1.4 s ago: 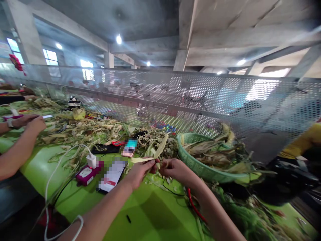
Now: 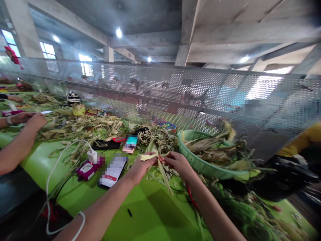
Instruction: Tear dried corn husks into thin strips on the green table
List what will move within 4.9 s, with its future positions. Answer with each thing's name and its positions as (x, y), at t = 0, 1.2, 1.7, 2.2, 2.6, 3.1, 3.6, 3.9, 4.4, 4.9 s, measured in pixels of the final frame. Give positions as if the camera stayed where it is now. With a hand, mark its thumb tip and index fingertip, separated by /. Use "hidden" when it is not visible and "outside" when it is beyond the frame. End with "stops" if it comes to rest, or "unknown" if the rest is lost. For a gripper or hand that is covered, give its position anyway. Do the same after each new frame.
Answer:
pale dried corn husk: (157, 159) (150, 149) (170, 169) (168, 167) (157, 147) (162, 161) (158, 158) (161, 157) (162, 156) (157, 157)
left hand: (158, 158)/(162, 159) (152, 152)/(153, 154) (172, 175)/(175, 177) (178, 183)/(181, 183) (154, 153)/(157, 153) (159, 158)/(160, 160) (154, 154)/(156, 155) (157, 158)/(156, 158) (159, 159)/(159, 160) (156, 156)/(156, 157)
right hand: (164, 158)/(165, 160) (157, 163)/(150, 164) (172, 153)/(173, 152) (163, 153)/(166, 153) (160, 155)/(160, 158) (158, 161)/(155, 159) (156, 162)/(153, 161) (160, 158)/(159, 157) (161, 156)/(163, 158) (163, 158)/(159, 148)

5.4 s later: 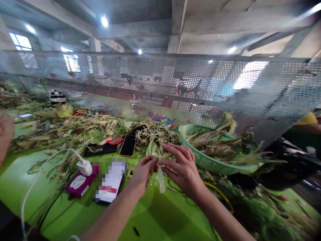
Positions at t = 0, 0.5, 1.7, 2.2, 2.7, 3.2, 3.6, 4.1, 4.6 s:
pale dried corn husk: (160, 171) (159, 171) (163, 155) (163, 155) (161, 156) (158, 158) (159, 162) (158, 159) (161, 156)
left hand: (159, 159)/(157, 159) (159, 159)/(156, 160) (163, 163)/(163, 163) (160, 160)/(159, 161) (157, 159)/(156, 163) (159, 162)/(159, 163) (161, 165)/(165, 164) (158, 159)/(159, 160) (162, 164)/(160, 167)
right hand: (164, 165)/(158, 161) (166, 166)/(155, 162) (164, 159)/(165, 160) (163, 161)/(164, 162) (164, 162)/(163, 160) (164, 169)/(154, 164) (165, 164)/(165, 159) (163, 159)/(162, 167) (169, 157)/(169, 158)

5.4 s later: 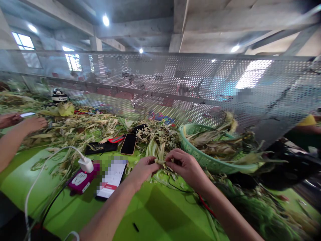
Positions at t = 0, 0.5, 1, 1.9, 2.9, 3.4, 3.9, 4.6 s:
pale dried corn husk: (161, 161) (160, 163) (159, 163) (158, 167) (157, 166) (155, 164) (151, 156) (152, 157)
left hand: (163, 165)/(161, 168) (166, 169)/(163, 169) (165, 168)/(161, 169) (162, 174)/(163, 173) (162, 172)/(163, 170) (161, 164)/(160, 164) (155, 155)/(152, 154) (155, 157)/(155, 158)
right hand: (168, 162)/(167, 164) (168, 162)/(164, 162) (166, 164)/(165, 165) (164, 168)/(158, 165) (163, 166)/(159, 163) (162, 164)/(158, 160) (155, 169)/(153, 166) (155, 169)/(152, 166)

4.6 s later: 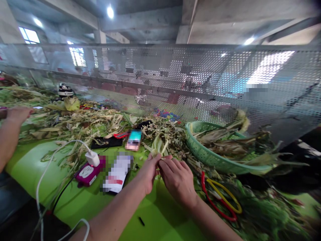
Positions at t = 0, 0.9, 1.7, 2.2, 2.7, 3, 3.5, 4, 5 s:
pale dried corn husk: (158, 154) (158, 157) (160, 152) (171, 158) (171, 163) (174, 165) (178, 167) (171, 158) (164, 156)
left hand: (162, 154)/(161, 154) (159, 150)/(158, 152) (161, 150)/(159, 157) (169, 161)/(167, 165) (173, 172)/(175, 174) (178, 173)/(181, 178) (184, 180)/(184, 189) (172, 159)/(174, 167) (166, 154)/(164, 159)
right hand: (161, 166)/(159, 163) (160, 182)/(158, 183) (168, 159)/(170, 162) (172, 154)/(173, 157) (168, 162)/(167, 151) (170, 159)/(171, 160) (174, 154)/(176, 155) (172, 155)/(173, 161) (168, 160)/(172, 165)

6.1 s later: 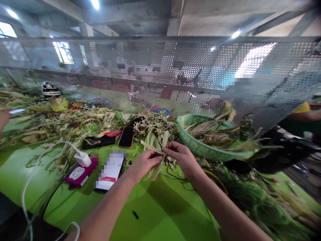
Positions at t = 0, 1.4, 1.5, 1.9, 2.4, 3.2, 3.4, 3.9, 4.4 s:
pale dried corn husk: (160, 153) (151, 149) (151, 149) (149, 147) (152, 148) (160, 151) (161, 151) (151, 150) (154, 155)
left hand: (165, 157)/(167, 154) (157, 151)/(154, 155) (156, 149)/(154, 155) (154, 147)/(152, 152) (156, 149)/(153, 153) (162, 153)/(163, 156) (161, 151)/(161, 157) (161, 153)/(158, 157) (162, 156)/(158, 159)
right hand: (163, 149)/(165, 151) (163, 152)/(161, 151) (162, 152)/(161, 151) (161, 153)/(161, 155) (160, 153)/(159, 154) (162, 150)/(163, 151) (162, 148)/(164, 152) (169, 142)/(169, 139) outside

